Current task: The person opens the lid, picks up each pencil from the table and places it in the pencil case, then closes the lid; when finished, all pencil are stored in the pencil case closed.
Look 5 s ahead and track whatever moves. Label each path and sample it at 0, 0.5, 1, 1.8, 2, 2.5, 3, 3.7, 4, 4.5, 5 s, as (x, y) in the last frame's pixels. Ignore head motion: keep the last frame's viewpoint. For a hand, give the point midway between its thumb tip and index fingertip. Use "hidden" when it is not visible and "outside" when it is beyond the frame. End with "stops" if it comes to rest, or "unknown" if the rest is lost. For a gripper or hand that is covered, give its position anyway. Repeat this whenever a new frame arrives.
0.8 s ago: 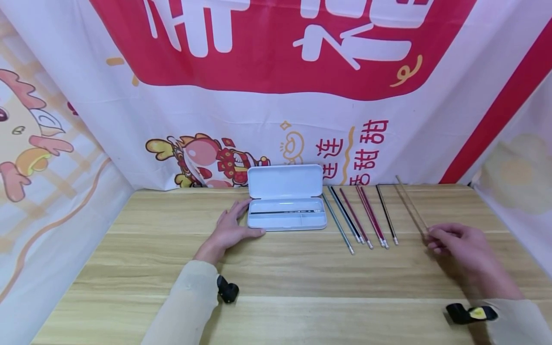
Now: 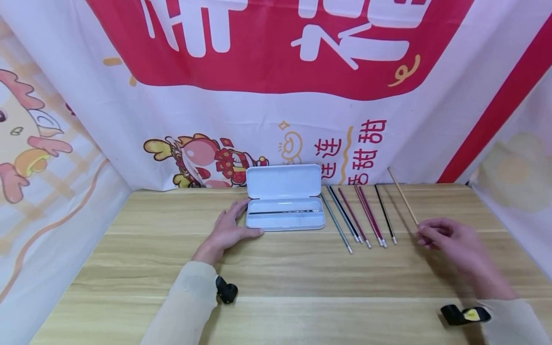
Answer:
yellow pencil: (405, 199) (405, 198) (392, 202) (356, 207) (340, 204) (308, 199) (295, 207) (286, 208) (285, 208) stops
right hand: (414, 226) (413, 226) (409, 230) (382, 220) (368, 212) (335, 197) (322, 199) (313, 201) (312, 201) (308, 204) (307, 207)

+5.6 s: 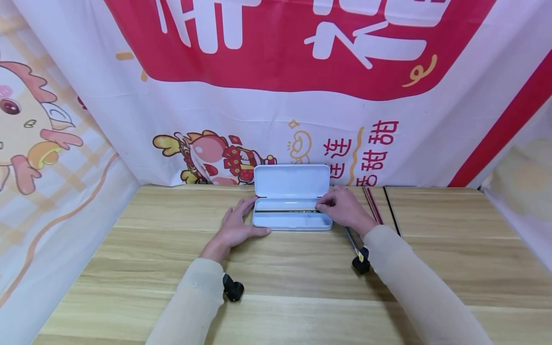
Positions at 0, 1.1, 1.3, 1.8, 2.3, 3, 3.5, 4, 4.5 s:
black pencil: (393, 215) (393, 215) (393, 215) (393, 215) (393, 215) (393, 215) (400, 218) (402, 219) (405, 219)
right hand: (313, 206) (327, 197) (339, 200) (365, 214) (389, 221) (395, 230) (395, 233) stops

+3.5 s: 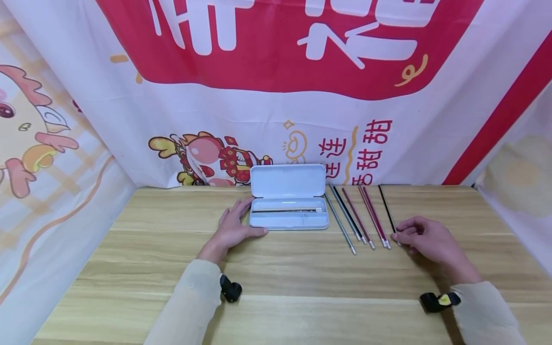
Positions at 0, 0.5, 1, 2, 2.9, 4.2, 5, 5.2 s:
black pencil: (389, 214) (391, 215) (393, 214) (397, 210) (394, 206) (321, 206) (294, 205) (292, 205)
right hand: (390, 231) (390, 233) (392, 232) (398, 224) (400, 221) (345, 202) (315, 200) (311, 200)

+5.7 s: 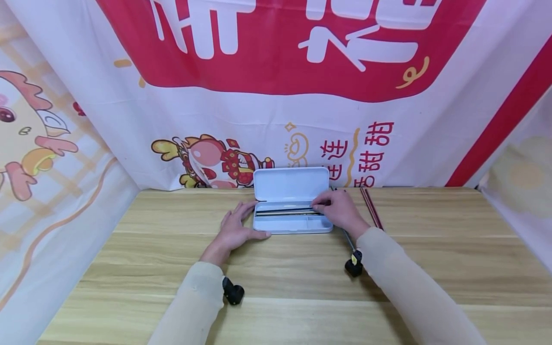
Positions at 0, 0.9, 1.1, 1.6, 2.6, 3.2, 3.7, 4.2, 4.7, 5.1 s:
red pencil: (374, 210) (374, 210) (374, 210) (374, 210) (374, 210) (374, 210) (374, 210) (382, 220) (387, 221) (390, 223)
right hand: (308, 206) (308, 207) (308, 207) (308, 207) (343, 203) (379, 220) (385, 232) (384, 234) (390, 236) (393, 239)

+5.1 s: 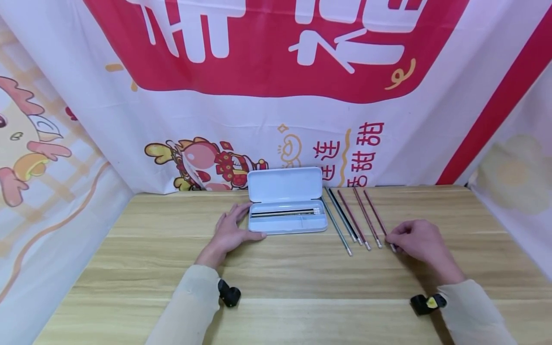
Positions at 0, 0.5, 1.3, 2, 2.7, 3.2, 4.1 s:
red pencil: (379, 220) (379, 217) (382, 213) (380, 209) (336, 200) (301, 201) (286, 206)
right hand: (385, 237) (388, 231) (395, 227) (392, 226) (356, 215) (325, 209) (306, 204)

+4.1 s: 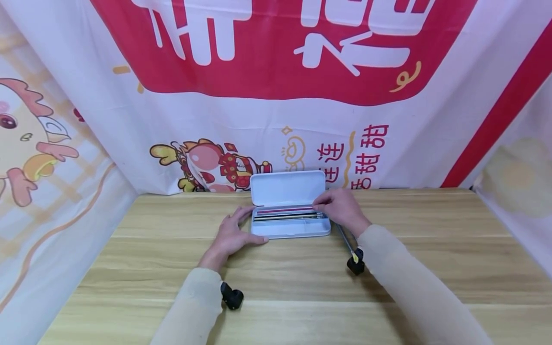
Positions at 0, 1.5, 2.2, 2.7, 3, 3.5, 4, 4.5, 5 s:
right hand: (309, 206) (307, 208) (314, 201) (348, 208) (363, 216) (374, 226) (374, 236) (378, 241) (383, 241)

